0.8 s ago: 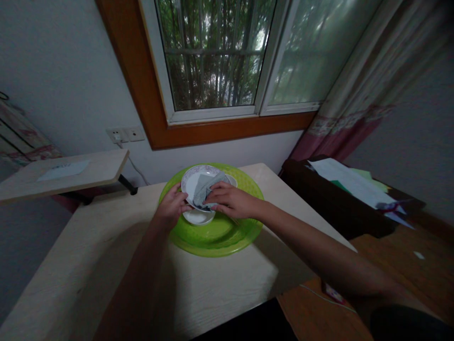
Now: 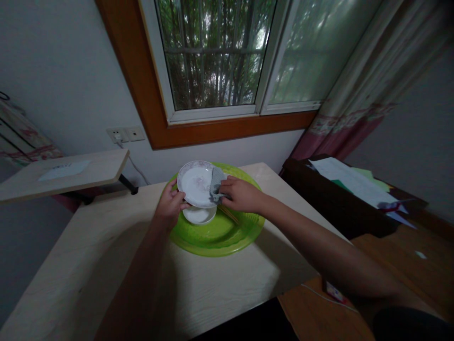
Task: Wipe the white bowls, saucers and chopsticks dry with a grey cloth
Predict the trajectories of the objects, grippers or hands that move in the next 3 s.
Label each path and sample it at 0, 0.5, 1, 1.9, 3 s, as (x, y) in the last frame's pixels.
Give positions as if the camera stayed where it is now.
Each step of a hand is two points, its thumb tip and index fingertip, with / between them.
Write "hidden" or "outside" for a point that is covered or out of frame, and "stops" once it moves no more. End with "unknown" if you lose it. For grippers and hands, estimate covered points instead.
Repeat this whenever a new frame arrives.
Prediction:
white patterned plate: (199, 184) (191, 177) (202, 183) (223, 178) (200, 189)
grey cloth: (218, 185) (240, 218) (233, 218) stops
left hand: (188, 193)/(181, 179) (180, 189)/(169, 177) (187, 194)/(180, 179) (203, 226)/(204, 225) (195, 211)/(196, 205)
right hand: (221, 200)/(224, 200) (235, 208)/(238, 211) (216, 176)/(213, 178) (237, 178)/(234, 174) (212, 187)/(210, 190)

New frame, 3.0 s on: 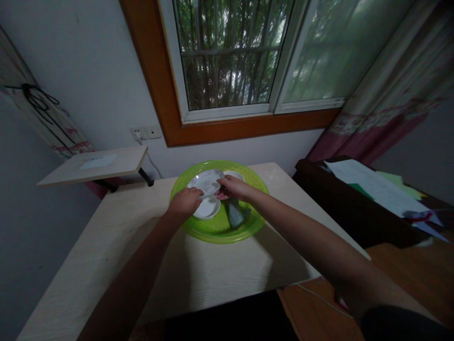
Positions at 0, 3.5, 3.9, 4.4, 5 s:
white patterned plate: (206, 183) (200, 191) stops
grey cloth: (237, 214) (284, 186) (238, 194) (240, 195) (233, 177)
bunch of wooden chopsticks: hidden (241, 170) (209, 177) (212, 183) (206, 187)
left hand: (201, 202)/(203, 197) (196, 206)/(196, 205) (190, 181)/(183, 177) (191, 183)/(189, 184) (188, 184)/(186, 187)
right hand: (218, 181)/(216, 184) (266, 169)/(274, 173) (232, 177)/(240, 181) (234, 180)/(240, 184) (238, 162)/(238, 161)

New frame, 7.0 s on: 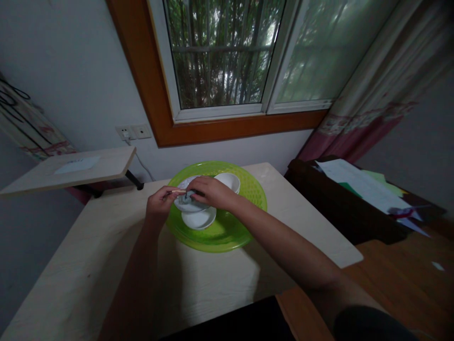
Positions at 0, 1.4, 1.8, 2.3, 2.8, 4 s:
grey cloth: (187, 198) (207, 175) (198, 194) (218, 190) (233, 176) (208, 189)
bunch of wooden chopsticks: (186, 191) (198, 191) (187, 191) (191, 188) (195, 185) (209, 173)
left hand: (179, 192)/(181, 192) (173, 191)/(173, 192) (181, 190)/(178, 191) (175, 185)/(171, 188) (167, 180)/(164, 183) (199, 172)/(198, 172)
right hand: (192, 196)/(187, 193) (211, 170)/(209, 165) (196, 192)/(191, 187) (221, 190)/(216, 184) (236, 171)/(236, 166) (208, 181)/(206, 180)

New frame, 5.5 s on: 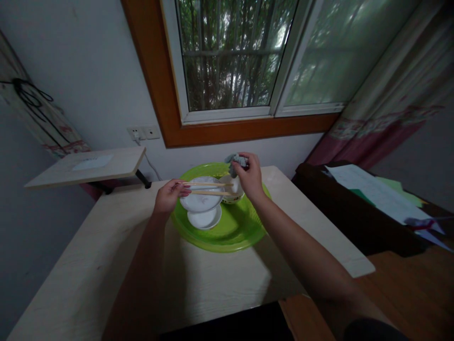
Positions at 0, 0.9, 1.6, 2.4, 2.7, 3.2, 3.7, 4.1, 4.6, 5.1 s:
grey cloth: (238, 168) (206, 193) (229, 189) (233, 187) (220, 190) (214, 192) (216, 192) (210, 193) (225, 192) (215, 194)
bunch of wooden chopsticks: (206, 189) (195, 191) (205, 190) (205, 189) (202, 189) stops
left hand: (185, 182)/(185, 184) (198, 191)/(196, 191) (193, 188)/(193, 189) (189, 187)/(188, 188) (193, 188)/(191, 189) stops

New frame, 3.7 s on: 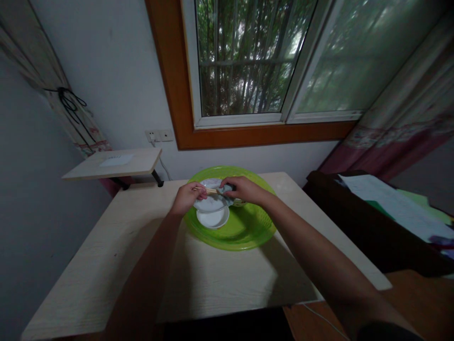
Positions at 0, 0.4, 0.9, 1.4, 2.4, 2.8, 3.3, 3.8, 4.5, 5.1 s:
grey cloth: (226, 192) (220, 193) (234, 193) (225, 194) (224, 194) (250, 188) (221, 191) (218, 191) (224, 190) (230, 189)
right hand: (225, 193)/(220, 188) (222, 194)/(217, 189) (231, 193)/(227, 188) (226, 195)/(221, 190) (224, 195)/(219, 190) (248, 187)/(246, 182) (227, 189)/(221, 184) (220, 194)/(216, 187) (226, 189)/(222, 184) (231, 187)/(226, 184)

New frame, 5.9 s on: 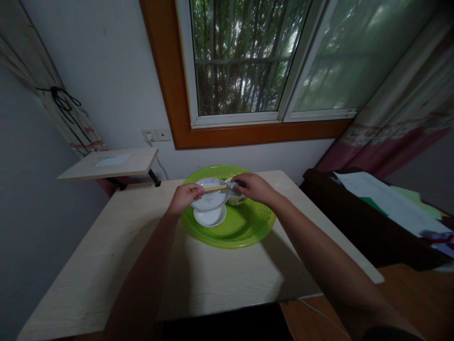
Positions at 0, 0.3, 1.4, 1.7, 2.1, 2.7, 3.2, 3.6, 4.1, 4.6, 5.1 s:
grey cloth: (235, 187) (245, 183) (208, 183) (219, 182) (225, 178) (224, 179) (221, 181) (219, 185) (220, 192) (214, 197) (227, 174)
bunch of wooden chopsticks: (214, 189) (218, 187) (210, 191) (213, 191) (221, 194) (221, 194) (224, 200) (225, 199) (223, 195) (218, 188) (222, 191)
left hand: (206, 191)/(204, 190) (204, 190)/(203, 190) (204, 190)/(205, 190) (205, 192)/(205, 193) (207, 194)/(207, 195) (207, 195)/(207, 196) (209, 197)/(211, 196) (210, 196)/(210, 198) (207, 194)/(207, 196) stops
right hand: (235, 187)/(229, 183) (247, 182)/(241, 178) (218, 189)/(212, 183) (218, 180)/(222, 179) (223, 172)/(227, 167) (228, 168)/(229, 166) (225, 170)/(225, 165) (222, 176)/(219, 169) (223, 184)/(221, 184) (215, 195)/(217, 196) (237, 164)/(240, 169)

